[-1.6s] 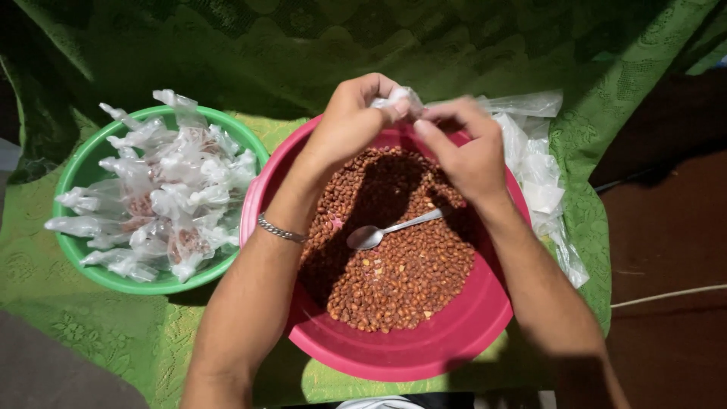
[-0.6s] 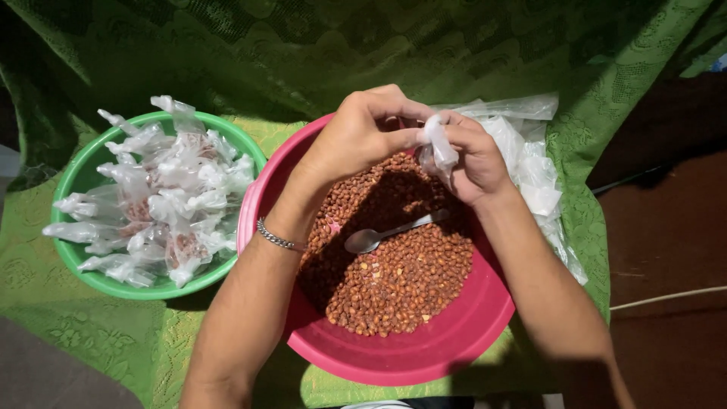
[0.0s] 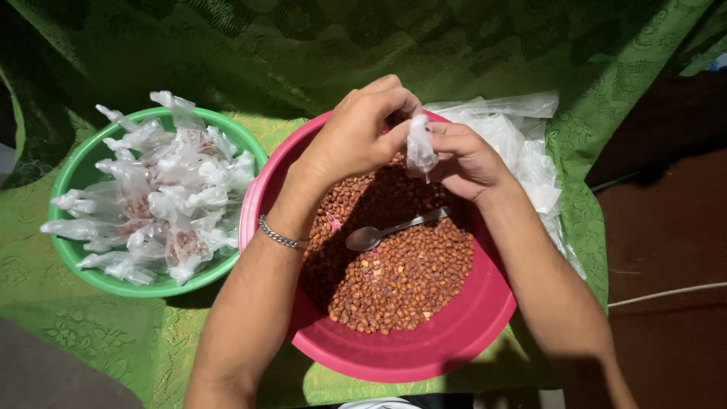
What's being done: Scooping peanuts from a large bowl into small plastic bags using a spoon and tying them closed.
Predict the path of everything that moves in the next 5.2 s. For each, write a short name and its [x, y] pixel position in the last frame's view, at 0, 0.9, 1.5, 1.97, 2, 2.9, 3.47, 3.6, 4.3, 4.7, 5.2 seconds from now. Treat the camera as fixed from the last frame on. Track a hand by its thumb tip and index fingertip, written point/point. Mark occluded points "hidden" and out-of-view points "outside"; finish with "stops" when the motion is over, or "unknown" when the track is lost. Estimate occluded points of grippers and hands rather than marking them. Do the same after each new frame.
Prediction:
small clear plastic bag: [420, 143] [323, 64] [100, 79] [137, 146] [137, 146] hidden hidden hidden hidden hidden hidden
small clear plastic bag: hidden hidden hidden hidden hidden hidden [533, 130] [552, 120] [450, 72] [385, 130] [406, 123]
left hand: [415, 129]/[415, 119] [303, 53]/[301, 45] [51, 76]/[43, 78] [293, 53]/[296, 38] [326, 61]/[332, 44] [394, 143]/[397, 129] [386, 139]/[388, 127] [386, 139]/[389, 127] [388, 88]/[406, 98] [377, 93]/[382, 85] [412, 135]/[397, 119]
right hand: [421, 138]/[411, 141] [401, 142]/[400, 131] [393, 143]/[393, 139] [401, 138]/[404, 144] [402, 138]/[407, 145] [554, 167]/[556, 162] [541, 142]/[540, 138] [569, 129]/[569, 131] [475, 80]/[469, 52] [407, 156]/[400, 141] [408, 138]/[407, 137]

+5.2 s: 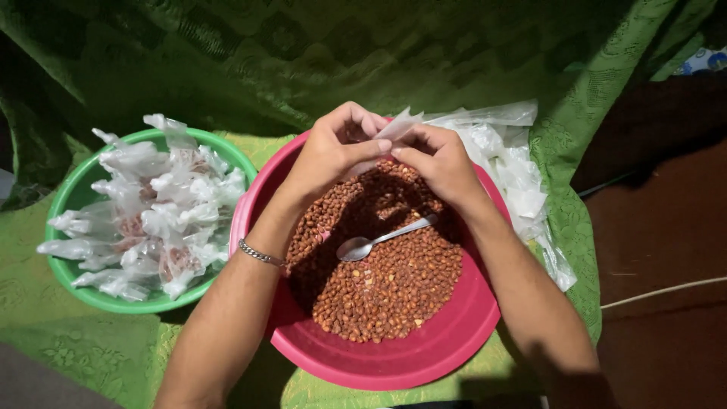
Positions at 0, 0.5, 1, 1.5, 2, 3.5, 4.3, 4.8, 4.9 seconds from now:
small clear plastic bag: [389, 136] [379, 153] [379, 157] [375, 164] [371, 165] [350, 134] [348, 124] [378, 127] [381, 131]
metal spoon: [381, 239] [381, 239] [381, 239] [381, 239] [381, 239] [378, 239] [366, 248] [353, 277] [358, 272]
left hand: [393, 147]/[379, 132] [383, 131]/[381, 125] [388, 139]/[381, 132] [380, 135]/[380, 134] [384, 140]/[376, 136] [351, 104]/[351, 104] [352, 106]/[354, 105] [377, 131]/[379, 127] [381, 137]/[378, 131]
right hand: [392, 150]/[390, 149] [391, 154]/[394, 155] [389, 143]/[391, 144] [392, 145]/[392, 139] [387, 153]/[386, 144] [394, 227]/[391, 233] [377, 240]/[368, 245] [363, 266]/[369, 271] [366, 263]/[371, 261]

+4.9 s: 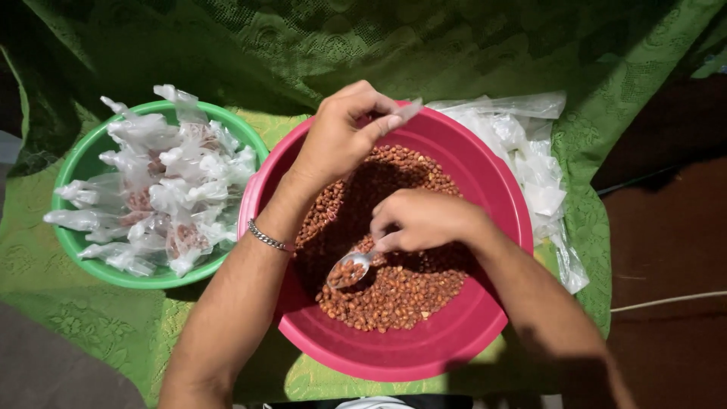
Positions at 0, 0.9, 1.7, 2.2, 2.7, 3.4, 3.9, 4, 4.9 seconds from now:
small clear plastic bag: [401, 114] [432, 161] [434, 171] [433, 155] [430, 142] [412, 121] [366, 113] [372, 117] [415, 141]
metal spoon: [366, 259] [507, 180] [495, 179] [491, 150] [494, 130] [498, 85] [420, 193] [399, 211] [374, 260]
left hand: [400, 120]/[398, 114] [421, 170]/[419, 169] [416, 168]/[432, 169] [438, 161]/[426, 153] [430, 139]/[422, 137] [407, 109]/[407, 105] [364, 76]/[356, 70] [378, 88]/[375, 82] [415, 136]/[411, 134]
right hand: [376, 251]/[381, 250] [530, 183]/[529, 187] [511, 181]/[520, 179] [507, 145]/[516, 148] [513, 130]/[526, 128] [524, 93]/[546, 99] [444, 193]/[434, 193] [411, 209]/[411, 207] [384, 258]/[385, 258]

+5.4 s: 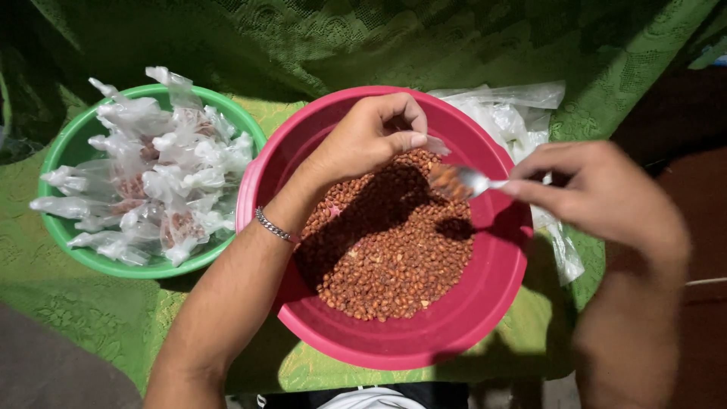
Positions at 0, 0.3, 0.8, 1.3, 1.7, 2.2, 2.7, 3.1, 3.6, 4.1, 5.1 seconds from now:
small clear plastic bag: [432, 145] [432, 149] [426, 148] [428, 152] [431, 143] [425, 122] [378, 120] [384, 119] [427, 124] [442, 129] [470, 98]
metal spoon: [486, 184] [513, 169] [499, 176] [499, 163] [493, 139] [492, 108] [447, 182] [399, 212] stops
left hand: [428, 137]/[421, 135] [429, 138]/[422, 139] [423, 152]/[421, 132] [429, 155]/[430, 139] [431, 135]/[429, 135] [427, 114]/[424, 115] [388, 75]/[382, 67] [395, 80]/[394, 72] [425, 118]/[438, 124] [433, 133]/[429, 156] [418, 130]/[413, 154]
right hand: [505, 192]/[501, 193] [537, 175]/[540, 177] [517, 180]/[520, 184] [521, 165]/[532, 167] [510, 140]/[527, 132] [544, 118]/[530, 122] [467, 186]/[473, 198] [411, 207]/[419, 204] [417, 134]/[418, 136] [455, 107]/[453, 119] [514, 89]/[551, 69]

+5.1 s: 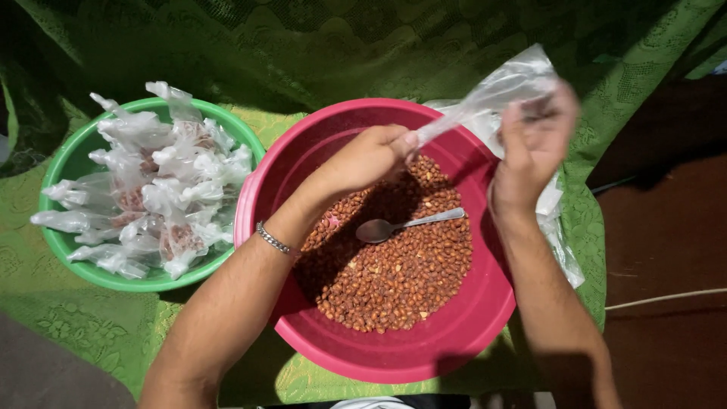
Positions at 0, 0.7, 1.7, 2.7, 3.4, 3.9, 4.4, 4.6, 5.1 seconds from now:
small clear plastic bag: [466, 111] [410, 153] [413, 169] [407, 164] [419, 137] [408, 165] [422, 162] [432, 167] [430, 166]
left hand: [415, 142]/[410, 166] [405, 148]/[400, 167] [427, 150]/[433, 134] [395, 160]/[393, 165] [420, 151]/[417, 145] [413, 156]/[414, 158] [426, 150]/[429, 148] [423, 146]/[441, 141] [427, 146]/[431, 139]
right hand: [509, 103]/[546, 84] [418, 161]/[412, 170] [420, 156]/[416, 171] [415, 157]/[414, 171] [402, 168]/[401, 176] [410, 163]/[414, 149] [428, 154]/[432, 158] [436, 149]/[438, 159] [435, 155]/[437, 157]

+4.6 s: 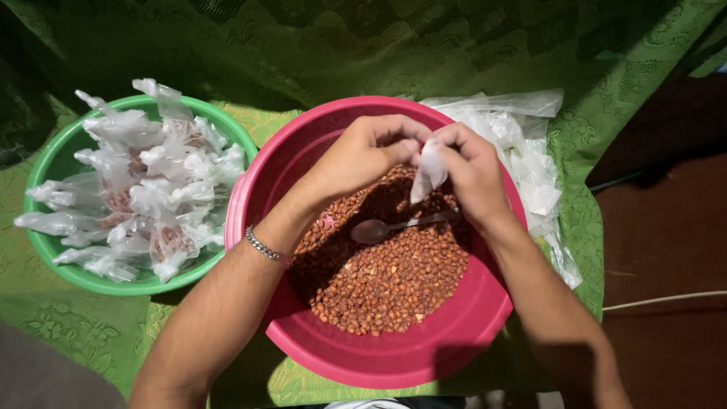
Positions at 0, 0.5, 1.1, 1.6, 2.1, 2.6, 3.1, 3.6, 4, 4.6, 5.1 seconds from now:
small clear plastic bag: [428, 168] [426, 166] [403, 142] [127, 181] [164, 195] hidden hidden hidden hidden hidden hidden
small clear plastic bag: hidden hidden hidden hidden hidden hidden [521, 129] [537, 111] [559, 73] [509, 82] [508, 111]
left hand: [419, 146]/[438, 141] [423, 146]/[427, 139] [380, 102]/[384, 102] [78, 158]/[59, 151] [176, 211]/[167, 136] [426, 157]/[441, 120] [414, 147]/[420, 125] [416, 147]/[420, 131] [417, 145]/[421, 130] [428, 135]/[425, 134] [431, 159]/[431, 166]
right hand: [433, 149]/[434, 159] [431, 155]/[433, 157] [423, 147]/[419, 153] [414, 145]/[416, 152] [413, 151]/[415, 160] [449, 139]/[446, 141] [511, 155]/[518, 123] [550, 116]/[552, 117] [578, 74]/[581, 78] [532, 76]/[538, 79] [588, 80]/[582, 83]

